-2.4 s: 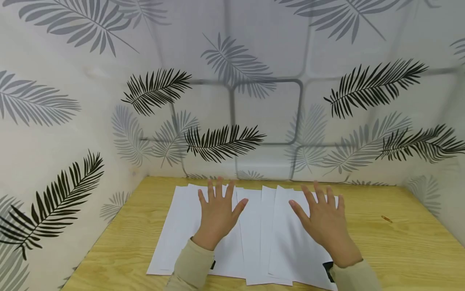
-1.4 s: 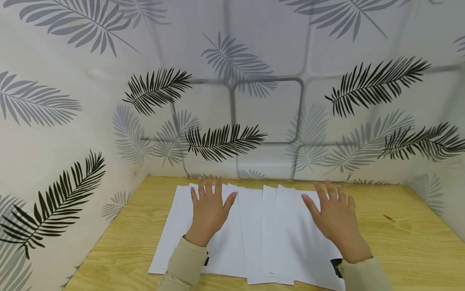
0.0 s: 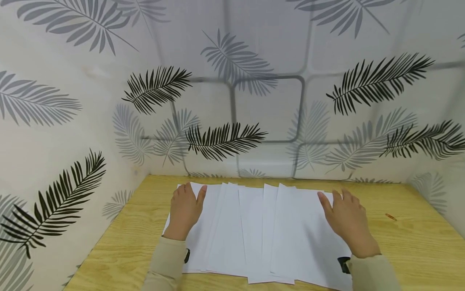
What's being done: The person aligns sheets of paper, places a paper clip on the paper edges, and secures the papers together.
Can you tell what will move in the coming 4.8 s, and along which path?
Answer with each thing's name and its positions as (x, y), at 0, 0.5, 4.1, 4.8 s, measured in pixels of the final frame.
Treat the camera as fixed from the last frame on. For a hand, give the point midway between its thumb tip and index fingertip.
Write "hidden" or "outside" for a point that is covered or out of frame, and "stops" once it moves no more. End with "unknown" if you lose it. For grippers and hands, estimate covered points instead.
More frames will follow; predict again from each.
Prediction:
left hand: (201, 183) (190, 187) (179, 204) (185, 204)
right hand: (320, 189) (322, 193) (331, 210) (324, 210)

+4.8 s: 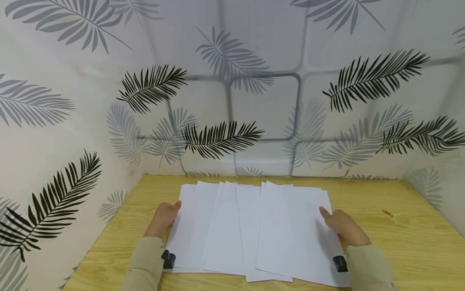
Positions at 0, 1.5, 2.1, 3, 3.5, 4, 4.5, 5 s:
left hand: (183, 203) (196, 200) (203, 200) (210, 199) (216, 201) (221, 200) (225, 200) (228, 204)
right hand: (321, 208) (318, 211) (314, 210) (306, 212) (300, 212) (296, 213) stops

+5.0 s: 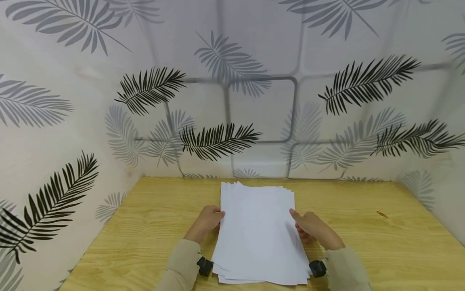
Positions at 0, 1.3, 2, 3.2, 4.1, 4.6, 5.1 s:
stack of white paper sheets: (259, 231) (262, 220) (268, 209) (273, 187) (273, 185) (274, 190) (275, 191)
left hand: (226, 206) (234, 198) (237, 193) (238, 184) (239, 183) (242, 186) (246, 184)

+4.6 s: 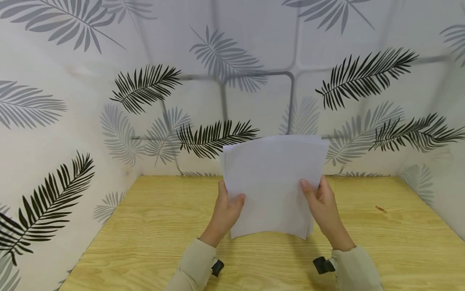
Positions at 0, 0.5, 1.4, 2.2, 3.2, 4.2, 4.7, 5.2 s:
stack of white paper sheets: (272, 187) (273, 188) (272, 188) (269, 186) (270, 186) (273, 188) (276, 198) (278, 207)
left hand: (240, 184) (243, 181) (236, 174) (237, 179) (238, 183) (241, 183) (245, 189) (241, 180)
right hand: (299, 174) (296, 177) (296, 174) (291, 179) (288, 183) (292, 180) (297, 183) (299, 189)

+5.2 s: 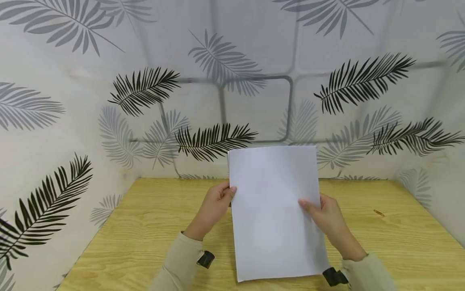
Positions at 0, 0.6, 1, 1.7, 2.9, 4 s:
stack of white paper sheets: (276, 212) (277, 218) (276, 220) (274, 223) stops
right hand: (297, 193) (297, 199) (297, 202) (302, 208) (317, 205) (346, 199)

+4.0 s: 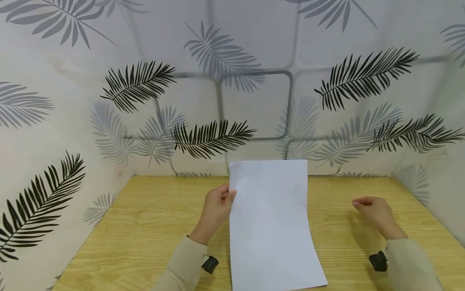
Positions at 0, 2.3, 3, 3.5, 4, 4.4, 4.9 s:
small red paper clip: hidden hidden hidden hidden hidden (379, 192) (372, 176)

